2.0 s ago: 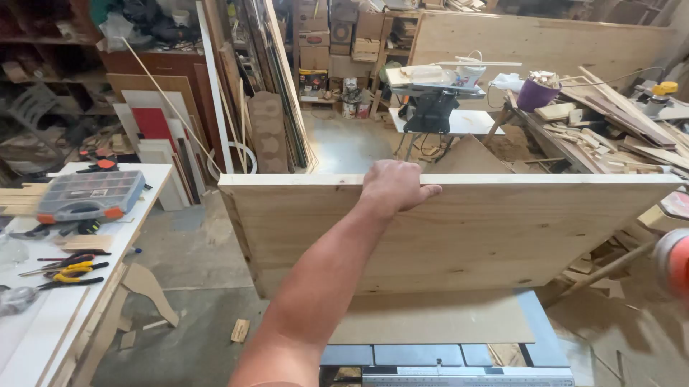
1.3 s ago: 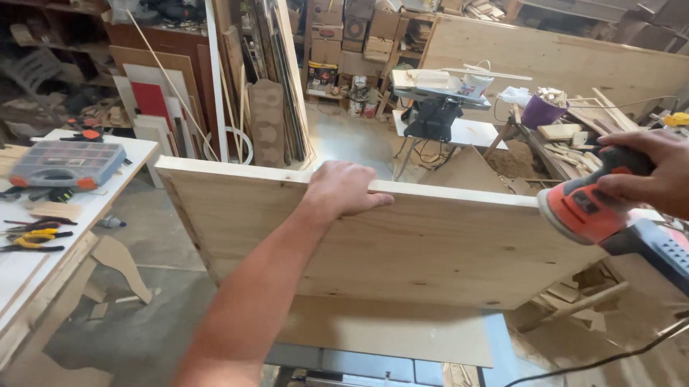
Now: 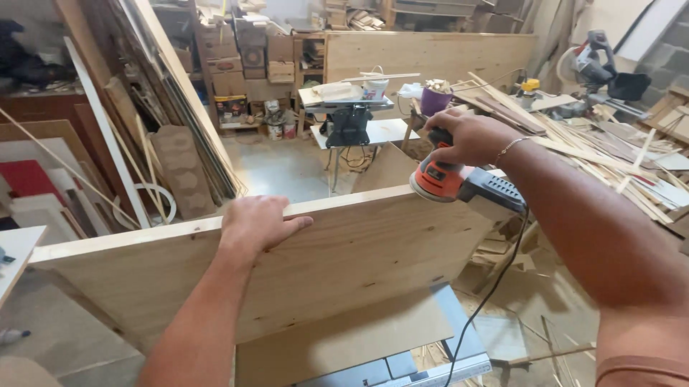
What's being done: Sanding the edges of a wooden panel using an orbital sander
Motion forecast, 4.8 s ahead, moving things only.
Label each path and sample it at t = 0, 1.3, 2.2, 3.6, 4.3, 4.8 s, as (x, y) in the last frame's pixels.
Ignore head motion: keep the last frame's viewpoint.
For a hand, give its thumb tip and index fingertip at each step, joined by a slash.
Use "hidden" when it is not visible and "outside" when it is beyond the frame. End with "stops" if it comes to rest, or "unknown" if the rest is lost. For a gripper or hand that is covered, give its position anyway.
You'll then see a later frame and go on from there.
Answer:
orange and black orbital sander: (442, 174) (377, 179) (393, 176) (421, 168) (378, 175) (413, 166)
right hand: (433, 160)/(428, 127) (368, 178)/(357, 134) (387, 175)/(371, 133) (412, 163)/(402, 126) (366, 169)/(355, 130) (403, 161)/(396, 124)

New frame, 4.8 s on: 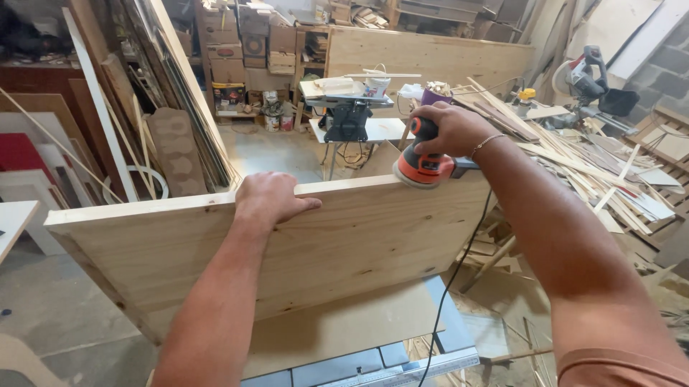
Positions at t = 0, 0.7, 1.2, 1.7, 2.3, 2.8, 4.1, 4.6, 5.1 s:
orange and black orbital sander: (425, 159) (389, 167) (415, 163) (465, 157) (474, 157) (441, 161) (504, 155) (521, 156) (532, 159)
right hand: (417, 153)/(411, 117) (376, 160)/(369, 121) (403, 155)/(398, 118) (455, 147)/(455, 114) (462, 145)/(462, 115) (428, 151)/(425, 118) (494, 143)/(495, 115) (514, 142)/(513, 119) (524, 144)/(524, 125)

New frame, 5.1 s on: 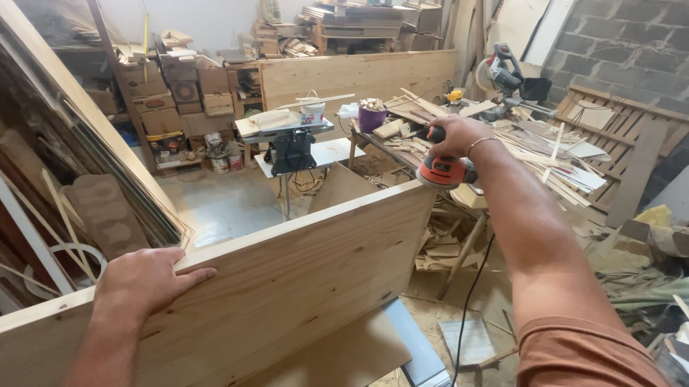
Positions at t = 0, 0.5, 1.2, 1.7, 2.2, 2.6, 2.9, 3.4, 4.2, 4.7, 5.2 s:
orange and black orbital sander: (444, 166) (443, 165) (443, 166) (438, 165) (430, 166) (431, 167) (429, 166) (417, 169) (441, 165) (413, 172) (368, 184)
right hand: (431, 152)/(429, 133) (432, 152)/(430, 133) (431, 151)/(429, 133) (426, 152)/(425, 134) (417, 153)/(417, 134) (418, 154)/(418, 137) (415, 154)/(416, 132) (403, 158)/(402, 131) (428, 153)/(429, 132) (397, 161)/(395, 130) (351, 175)/(346, 141)

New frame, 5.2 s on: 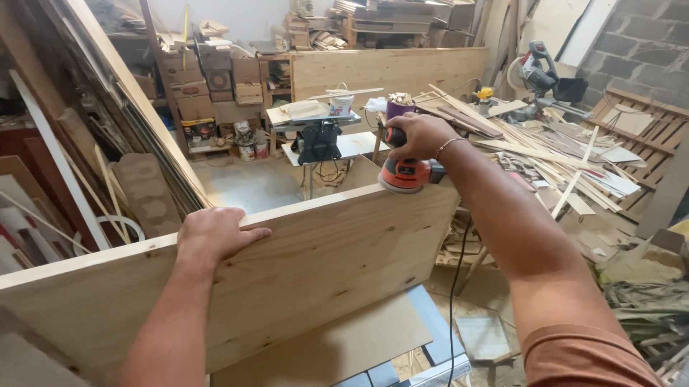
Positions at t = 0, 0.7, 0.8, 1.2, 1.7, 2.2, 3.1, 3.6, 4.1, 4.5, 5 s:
orange and black orbital sander: (405, 168) (338, 183) (327, 185) (320, 187) (388, 170) (439, 159) (475, 154) (470, 153) (448, 159) (418, 164) (380, 173)
right hand: (390, 159)/(386, 127) (319, 174)/(313, 141) (308, 176)/(302, 142) (302, 178)/(298, 141) (370, 162)/(371, 129) (423, 149)/(426, 119) (465, 141)/(467, 127) (458, 142)/(460, 120) (434, 146)/(435, 120) (399, 149)/(405, 124) (358, 144)/(366, 133)

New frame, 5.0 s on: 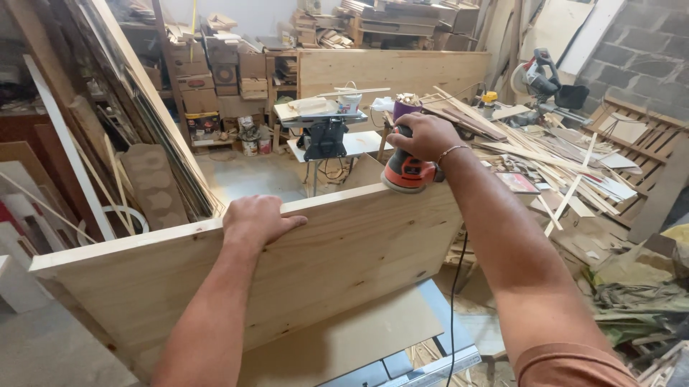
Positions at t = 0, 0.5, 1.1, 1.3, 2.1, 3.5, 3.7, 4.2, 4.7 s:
orange and black orbital sander: (409, 168) (380, 173) (353, 177) (351, 178) (312, 190) (267, 199) (307, 190) (315, 191) (255, 202)
left hand: (304, 221)/(276, 220) (301, 222)/(274, 221) (296, 221)/(267, 217) (264, 229)/(235, 226) (133, 269)/(96, 266) (130, 273)/(95, 266) (128, 271)/(94, 266) (132, 270)/(97, 266) (134, 269)/(101, 266)
right hand: (390, 139)/(396, 129) (360, 152)/(365, 135) (331, 160)/(332, 137) (327, 162)/(329, 137) (286, 172)/(292, 145) (244, 185)/(242, 149) (287, 177)/(288, 144) (296, 176)/(295, 144) (228, 190)/(229, 152)

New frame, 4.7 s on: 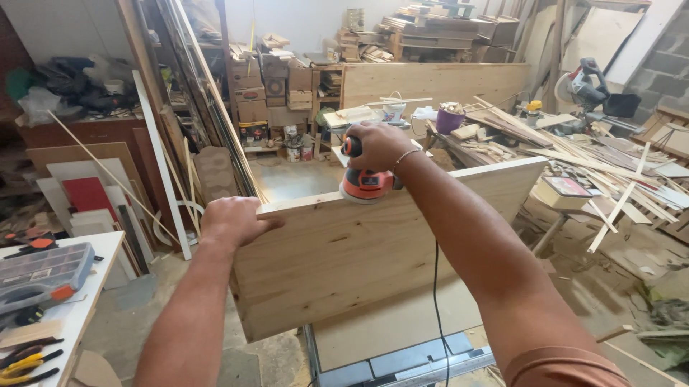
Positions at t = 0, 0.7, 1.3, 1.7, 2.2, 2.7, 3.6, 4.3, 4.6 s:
orange and black orbital sander: (367, 176) (354, 177) (425, 164) (423, 167) (385, 174) (333, 181) (329, 183) (418, 166) (448, 161)
right hand: (350, 165)/(348, 137) (337, 168)/(332, 137) (411, 152)/(409, 128) (410, 154)/(407, 129) (370, 160)/(366, 133) (314, 168)/(312, 139) (312, 171)/(307, 138) (404, 152)/(403, 128) (437, 149)/(436, 126)

